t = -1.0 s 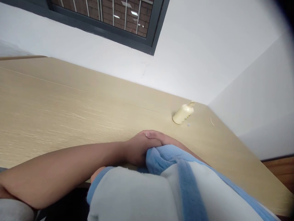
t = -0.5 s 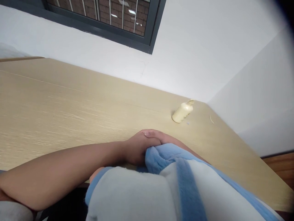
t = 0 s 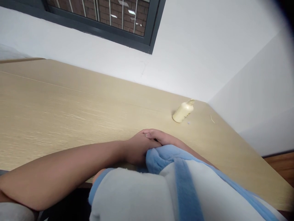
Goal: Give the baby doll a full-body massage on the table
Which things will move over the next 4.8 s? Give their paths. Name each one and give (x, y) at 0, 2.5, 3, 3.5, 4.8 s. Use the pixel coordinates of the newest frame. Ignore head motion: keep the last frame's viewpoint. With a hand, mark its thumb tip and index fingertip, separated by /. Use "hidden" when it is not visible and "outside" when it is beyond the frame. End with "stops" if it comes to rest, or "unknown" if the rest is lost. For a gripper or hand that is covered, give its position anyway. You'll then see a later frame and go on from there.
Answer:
baby doll in blue and white outfit: (175, 183) (147, 116) (144, 115) stops
left hand: (155, 160)/(159, 158) (146, 112)/(143, 108) (143, 111)/(141, 109) (142, 109)/(140, 108) (132, 187)/(134, 140)
right hand: (146, 136)/(138, 139) (155, 121)/(148, 128) (151, 122)/(148, 117) (151, 122)/(149, 117) (160, 156)/(158, 134)

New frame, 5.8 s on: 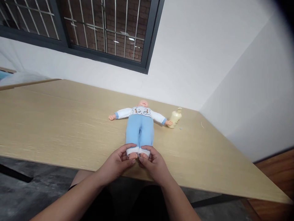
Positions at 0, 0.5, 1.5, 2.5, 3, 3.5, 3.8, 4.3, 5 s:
baby doll in blue and white outfit: (141, 120) (140, 120) (140, 121) (140, 121) (140, 121) (139, 126) (140, 126) (139, 127) (140, 129)
left hand: (137, 159)/(136, 146) (137, 156)/(138, 151) (136, 161)/(132, 143) (131, 164)/(134, 158) (131, 162)/(134, 157) (126, 186)/(134, 177) (128, 127)/(128, 127) (135, 117)/(130, 122) (134, 119)/(134, 120)
right hand: (141, 157)/(142, 149) (141, 155)/(139, 151) (142, 159)/(145, 146) (142, 165)/(141, 160) (143, 162)/(142, 165) (145, 184)/(145, 183) (153, 138)/(153, 139) (149, 120)/(153, 125) (150, 124)/(153, 126)

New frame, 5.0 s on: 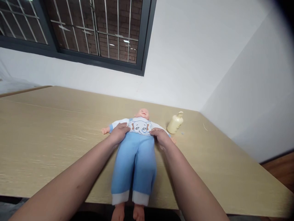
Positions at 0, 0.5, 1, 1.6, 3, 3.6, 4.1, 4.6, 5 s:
baby doll in blue and white outfit: (139, 140) (139, 139) (139, 137) (139, 150) (139, 152) (141, 156) (140, 153) stops
left hand: (131, 128)/(132, 129) (130, 129)/(128, 130) (129, 127)/(128, 129) (135, 129)/(126, 141) (139, 116)/(140, 117) (141, 119)/(139, 119) (140, 120)/(141, 118) (143, 121)/(139, 117) (140, 120)/(139, 117)
right hand: (149, 132)/(153, 134) (149, 131)/(154, 136) (150, 129)/(154, 135) (147, 133)/(159, 142) unknown

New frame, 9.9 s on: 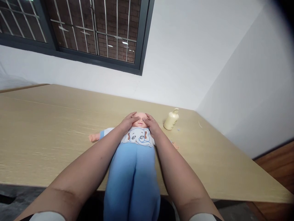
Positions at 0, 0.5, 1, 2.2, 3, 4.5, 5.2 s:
left hand: (140, 118)/(138, 113) (142, 126)/(139, 114) (138, 123)/(138, 115) (138, 124)/(140, 116) stops
right hand: (143, 119)/(145, 114) (140, 127)/(146, 115) (142, 126)/(143, 115) stops

